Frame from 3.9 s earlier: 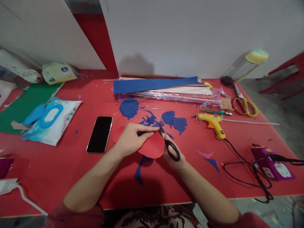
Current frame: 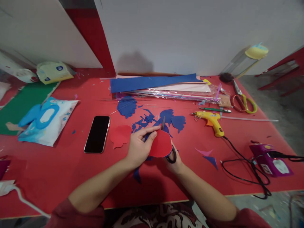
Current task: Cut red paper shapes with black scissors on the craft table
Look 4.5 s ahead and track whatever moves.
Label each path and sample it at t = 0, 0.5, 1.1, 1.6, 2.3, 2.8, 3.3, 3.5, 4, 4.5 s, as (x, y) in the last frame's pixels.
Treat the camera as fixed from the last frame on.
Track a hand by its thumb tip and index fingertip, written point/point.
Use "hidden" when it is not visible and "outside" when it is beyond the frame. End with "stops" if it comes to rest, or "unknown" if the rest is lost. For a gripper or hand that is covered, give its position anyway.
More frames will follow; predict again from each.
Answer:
black-handled scissors: (171, 150) (170, 150) (170, 150) (169, 150) (170, 145) (171, 144) (168, 143) (168, 142) (167, 143) (164, 146)
red paper template with blue paper backing: (159, 144) (159, 143) (159, 143) (159, 143) (158, 143) (158, 143) (153, 139) (153, 139) (151, 138) (148, 137)
left hand: (156, 132)/(160, 127) (156, 132)/(160, 127) (156, 132)/(159, 128) (155, 132)/(158, 127) (155, 132)/(160, 127) (155, 132)/(161, 127) (151, 128)/(157, 122) (151, 128)/(157, 125) (149, 126)/(154, 122) (146, 125)/(152, 121)
right hand: (162, 145)/(155, 134) (161, 148)/(154, 138) (161, 147)/(155, 137) (165, 143)/(156, 140) (163, 144)/(158, 141) (166, 142)/(158, 141) (166, 140)/(156, 141) (166, 141)/(158, 139) (166, 144)/(158, 144) (163, 146)/(155, 144)

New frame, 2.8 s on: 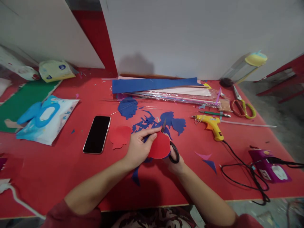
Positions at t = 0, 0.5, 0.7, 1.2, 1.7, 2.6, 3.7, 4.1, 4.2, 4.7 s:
black-handled scissors: (171, 146) (169, 145) (169, 144) (167, 145) (165, 148) (171, 139) (174, 137) stops
red paper template with blue paper backing: (158, 145) (154, 141) (154, 141) (151, 140) (149, 139) (140, 132) (147, 150) stops
left hand: (156, 134)/(161, 129) (152, 129)/(158, 124) (152, 130)/(158, 127) (150, 128)/(155, 124) (147, 126)/(153, 123) (139, 123)/(139, 105) (150, 141)/(156, 146) (149, 142)/(157, 149) (148, 142)/(157, 149) (151, 139)/(157, 142)
right hand: (167, 144)/(158, 142) (167, 143)/(156, 142) (167, 143)/(159, 140) (166, 146)/(159, 146) (164, 148)/(156, 146) (168, 141)/(169, 140) (162, 140)/(175, 137) (161, 140)/(172, 136) (161, 140)/(172, 137) (162, 138)/(175, 138)

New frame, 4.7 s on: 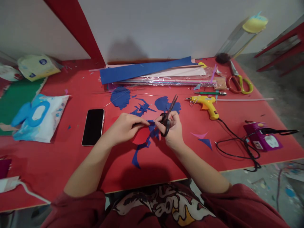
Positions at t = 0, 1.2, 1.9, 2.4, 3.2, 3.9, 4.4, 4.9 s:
black-handled scissors: (166, 119) (161, 129) (162, 128) (164, 131) (162, 133) (162, 135) (162, 133) (161, 128)
red paper template with blue paper backing: (141, 134) (146, 127) (149, 127) (152, 129) (152, 129) (153, 129) (151, 128) (146, 129)
left hand: (143, 124)/(150, 127) (143, 115)/(148, 112) (146, 116)/(149, 111) (148, 118)/(150, 112) (149, 119)/(152, 114) (149, 119)/(152, 113) (147, 118)/(150, 112) (144, 117)/(151, 114)
right hand: (154, 122)/(167, 120) (157, 132)/(156, 129) (156, 127)/(153, 127) (156, 129)/(150, 127) (156, 128)/(148, 124) (156, 128)/(149, 124) (156, 127)/(151, 123) (163, 129)/(155, 127)

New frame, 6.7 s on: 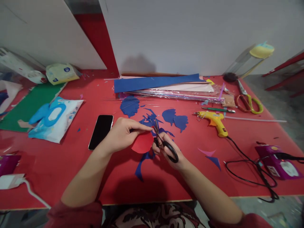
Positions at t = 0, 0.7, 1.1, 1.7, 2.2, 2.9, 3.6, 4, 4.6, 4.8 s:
black-handled scissors: (162, 142) (164, 144) (164, 143) (164, 143) (163, 142) (166, 142) (158, 144) (155, 144) (152, 146) (156, 143)
red paper template with blue paper backing: (143, 141) (144, 144) (145, 144) (144, 144) (144, 144) (147, 143) (138, 144) (133, 144) (128, 144) (132, 144)
left hand: (141, 129)/(153, 130) (148, 133)/(154, 132) (148, 132)/(155, 130) (146, 133)/(153, 131) (146, 133)/(154, 131) (150, 132)/(156, 129) (142, 134)/(150, 132) (139, 135)/(148, 133) stops
right hand: (164, 147)/(161, 145) (162, 147)/(161, 144) (163, 148)/(162, 145) (164, 148)/(162, 145) (165, 147)/(162, 144) (166, 144)/(162, 144) (160, 148)/(159, 147) (157, 149)/(156, 147) (153, 152)/(155, 147) (160, 149)/(156, 145)

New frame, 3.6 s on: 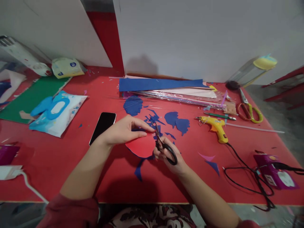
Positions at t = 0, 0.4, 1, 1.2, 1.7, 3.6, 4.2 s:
black-handled scissors: (162, 145) (159, 145) (155, 147) (160, 144) (172, 137) (184, 135) (169, 141)
red paper template with blue paper backing: (142, 144) (137, 143) (132, 143) (135, 143) (151, 140) (157, 134) (152, 141)
left hand: (146, 134)/(155, 132) (143, 135)/(152, 134) (140, 135)/(149, 134) (142, 135)/(150, 134) (153, 131)/(159, 128) unknown
right hand: (164, 149)/(162, 148) (161, 150)/(159, 148) (156, 152)/(157, 148) (165, 149)/(159, 145) (163, 139)/(169, 139) (174, 132)/(186, 136) (156, 146)/(171, 141)

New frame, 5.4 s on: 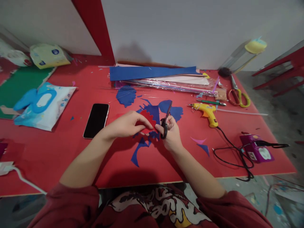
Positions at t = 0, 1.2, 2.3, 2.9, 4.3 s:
black-handled scissors: (165, 123) (162, 120) (154, 128) stops
red paper template with blue paper backing: (148, 120) (140, 113) (133, 104) stops
left hand: (144, 128)/(154, 131) (132, 119)/(146, 122) (132, 113)/(143, 111) stops
right hand: (154, 126)/(166, 124) (162, 126)/(161, 123) (158, 135)/(156, 131) stops

